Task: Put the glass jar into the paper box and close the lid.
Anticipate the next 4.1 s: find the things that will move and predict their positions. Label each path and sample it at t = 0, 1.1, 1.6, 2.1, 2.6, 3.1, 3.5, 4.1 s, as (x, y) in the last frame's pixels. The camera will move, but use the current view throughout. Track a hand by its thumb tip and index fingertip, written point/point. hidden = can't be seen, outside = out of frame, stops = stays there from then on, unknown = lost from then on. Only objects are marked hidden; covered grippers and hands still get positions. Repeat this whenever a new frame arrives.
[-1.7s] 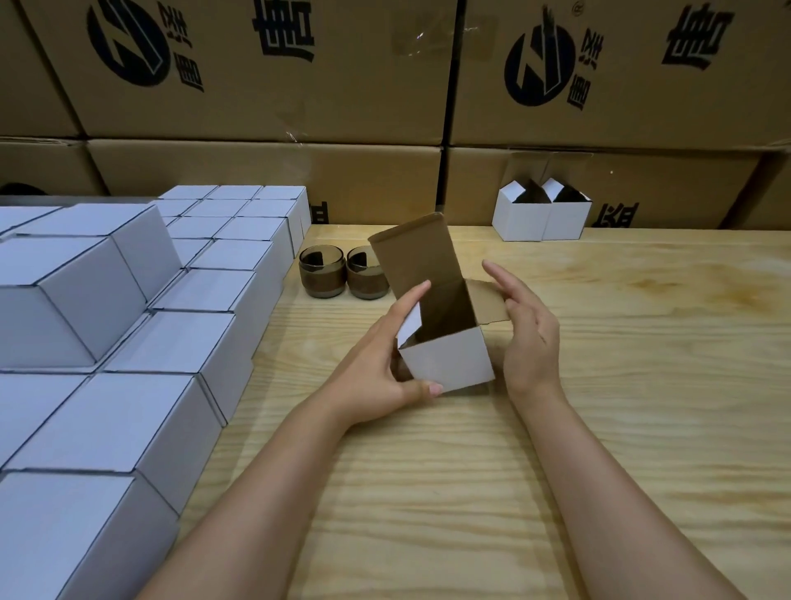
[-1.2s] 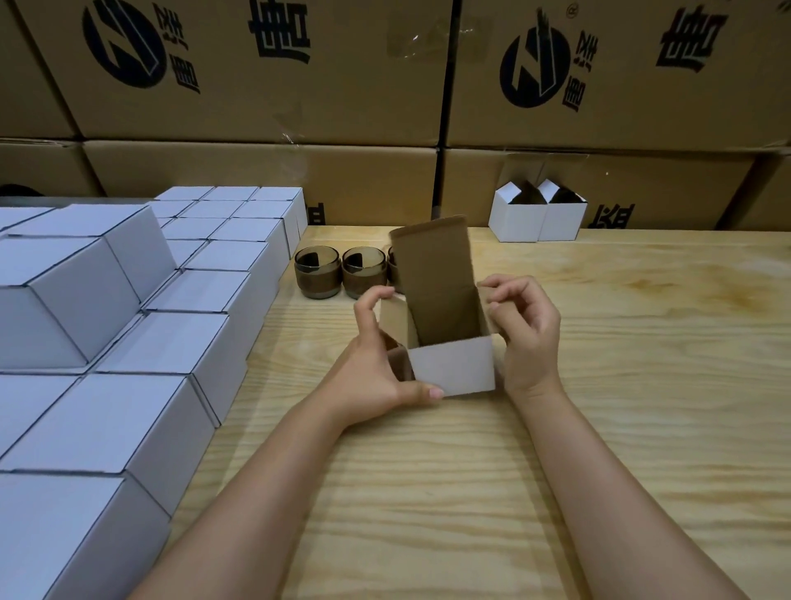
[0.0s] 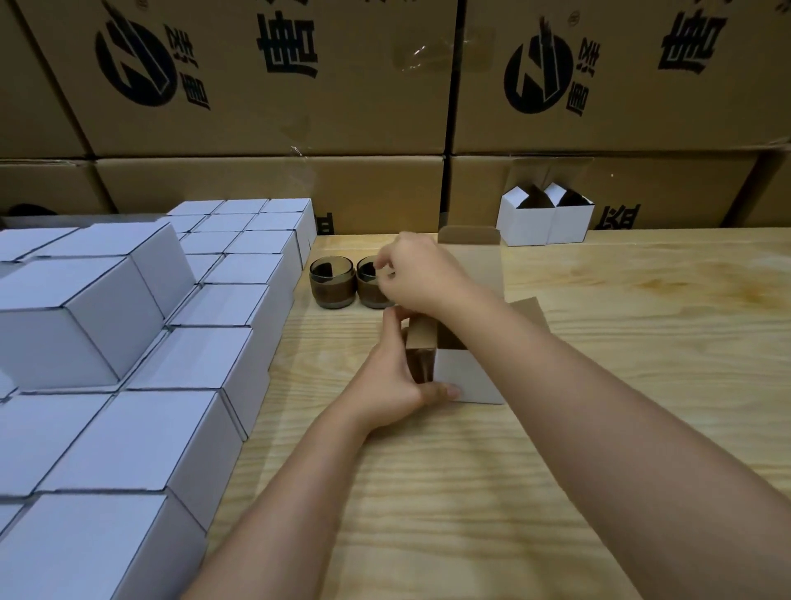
smoky glass jar with brown band: (374, 283) (455, 268) (464, 331) (471, 333) (471, 333) (471, 333) hidden hidden
left hand: (466, 390)/(427, 312) (458, 390)/(422, 309) (456, 389)/(419, 308) (455, 386)/(419, 307) (451, 385)/(409, 297) (460, 390)/(450, 313) (454, 386)/(422, 318) (459, 373)/(422, 327)
right hand: (383, 268)/(377, 260) (447, 253)/(472, 265) (451, 339)/(484, 346) (569, 269)/(558, 252) (483, 316)/(473, 288) (484, 303)/(483, 277) (484, 321)/(486, 306) (476, 338)/(476, 321)

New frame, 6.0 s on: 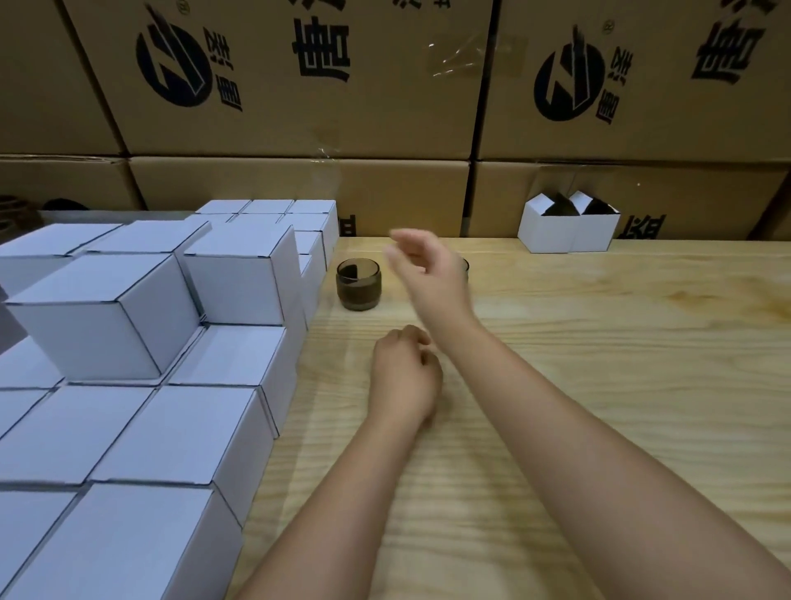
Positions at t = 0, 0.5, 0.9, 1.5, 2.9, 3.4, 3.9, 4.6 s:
white paper box: (548, 224) (548, 224) (541, 225) (534, 221) (477, 346) (477, 349) (480, 355) (489, 359)
left hand: (414, 352)/(419, 346) (441, 352)/(438, 339) (437, 371)/(437, 359) (453, 362)/(437, 338) (484, 383)/(442, 303) (479, 381)/(441, 303) (480, 388)/(453, 301) (489, 394)/(452, 304)
right hand: (385, 250)/(389, 235) (555, 265)/(547, 260) (545, 234)/(548, 218) (552, 215)/(546, 226) (493, 310)/(489, 311) (543, 309)/(525, 284) (519, 330)/(485, 292) (527, 330)/(488, 303)

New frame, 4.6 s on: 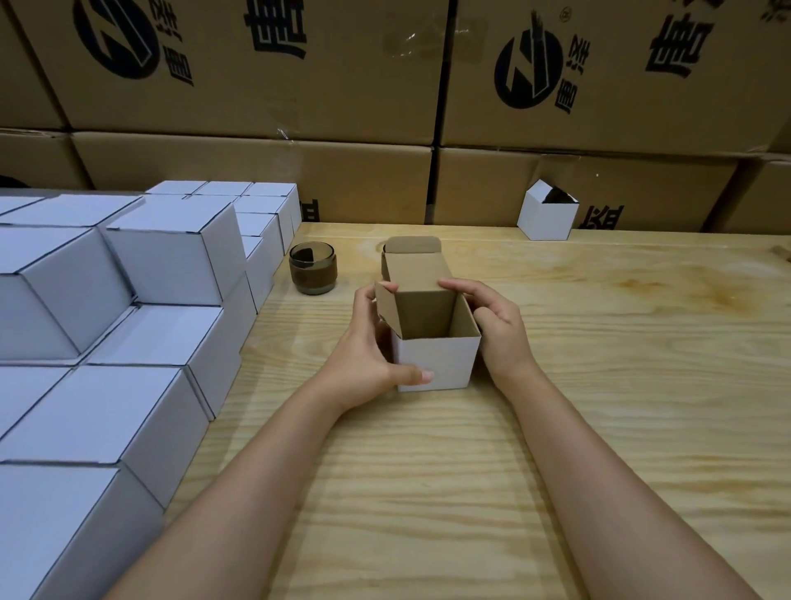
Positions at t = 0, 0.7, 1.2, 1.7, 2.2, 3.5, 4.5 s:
smoky glass jar with brown band: (313, 267) (310, 267) (326, 294) (393, 236) (431, 312) (429, 316) hidden
left hand: (433, 375)/(399, 286) (434, 374)/(397, 284) (432, 371)/(397, 291) (437, 373)/(402, 287) (435, 374)/(406, 284) (435, 373)/(407, 280) (424, 358)/(398, 295)
right hand: (473, 312)/(437, 285) (317, 266)/(311, 240) (306, 296)/(332, 287) (379, 222)/(370, 181) (426, 322)/(413, 290) (451, 294)/(437, 277) (445, 302)/(450, 283)

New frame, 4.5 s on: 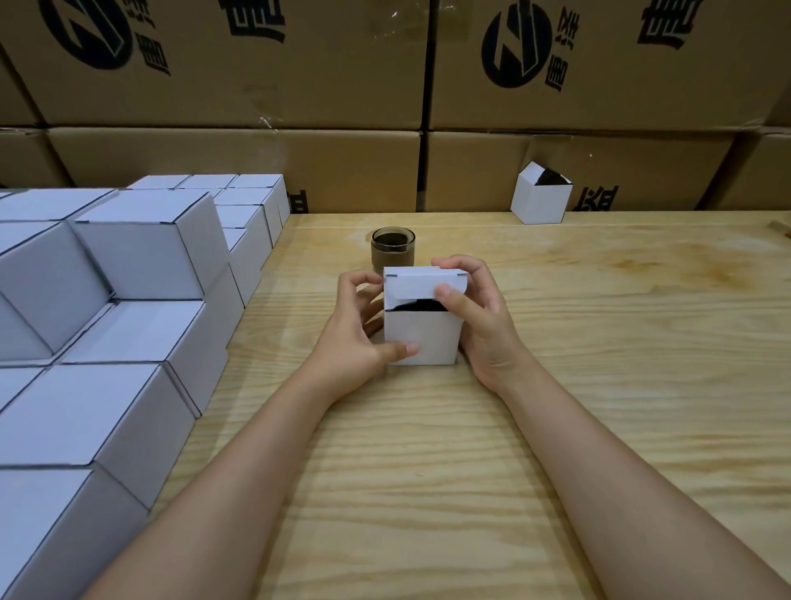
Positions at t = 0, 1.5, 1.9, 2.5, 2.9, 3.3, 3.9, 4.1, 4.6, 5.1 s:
white paper box: (423, 317) (324, 233) (111, 287) (96, 293) stops
white paper box: (541, 195) (541, 195) (541, 195) (541, 195) (541, 195) (531, 187) (504, 177) (472, 195) (385, 296) (376, 315)
left hand: (416, 347)/(387, 282) (365, 303)/(367, 277) unknown
right hand: (435, 288)/(439, 268) (335, 238)/(382, 176) (90, 283)/(168, 198) (319, 219)/(371, 174) (523, 211)/(529, 200) (529, 214)/(536, 209) (518, 182)/(521, 191) (496, 209)/(499, 215) (408, 318)/(398, 312) (399, 313)/(381, 313)

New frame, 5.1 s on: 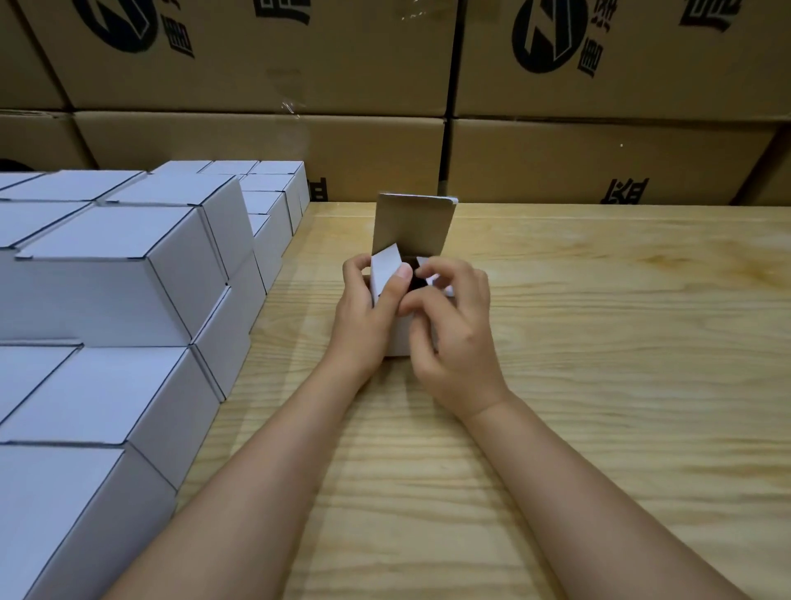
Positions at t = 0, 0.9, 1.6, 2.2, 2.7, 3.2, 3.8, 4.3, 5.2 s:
white paper box: (412, 303) (425, 316) (429, 317) (422, 327) (440, 362) (429, 348) (403, 305) (403, 303) (412, 309)
smoky glass jar with brown band: (414, 236) (414, 236) (414, 236) (414, 236) (414, 236) (414, 236) (442, 241) (492, 267) (417, 278)
left hand: (409, 270)/(384, 255) (419, 286)/(398, 267) (369, 291)/(392, 264) (411, 278)/(394, 256) (438, 316)/(439, 282) (422, 301)/(424, 275) (412, 282)/(384, 255) (428, 285)/(375, 242) (434, 303)/(384, 243)
right hand: (426, 303)/(407, 303) (477, 288)/(447, 275) (470, 278)/(448, 242) (458, 282)/(428, 258) (491, 259)/(485, 268) (474, 260)/(463, 274) (454, 224)/(445, 230) (477, 244)/(507, 224) (418, 287)/(390, 254)

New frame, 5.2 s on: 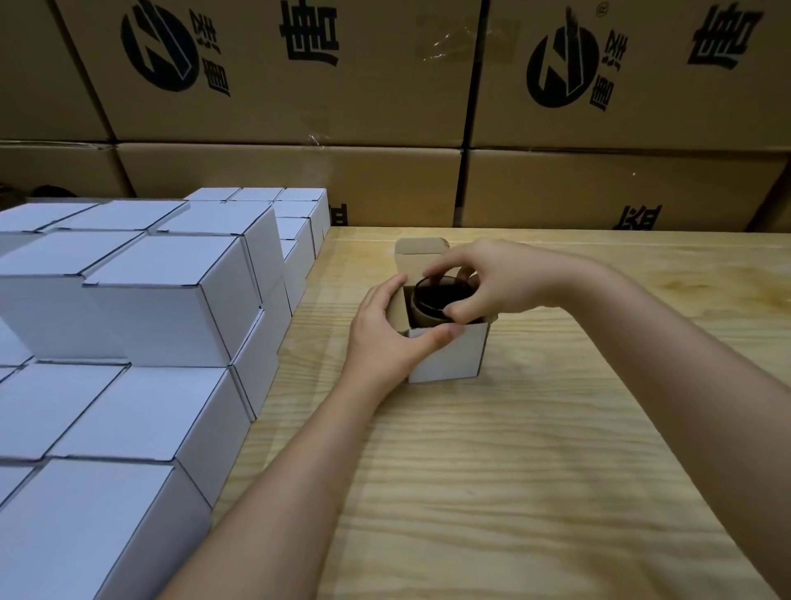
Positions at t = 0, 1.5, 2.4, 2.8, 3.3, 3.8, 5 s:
white paper box: (445, 336) (443, 331) (452, 335) (448, 329) (444, 321) (444, 318) (442, 315)
left hand: (457, 328)/(407, 269) (454, 327)/(397, 273) (437, 304)/(430, 314) (426, 296)/(422, 317) (415, 292)/(420, 298) (422, 295)/(419, 301) (417, 296)/(420, 315)
right hand: (441, 312)/(414, 280) (462, 294)/(452, 273) (467, 301)/(475, 283) (504, 288)/(496, 289) (471, 301)/(476, 311) (474, 294)/(479, 301) (461, 313)/(464, 273)

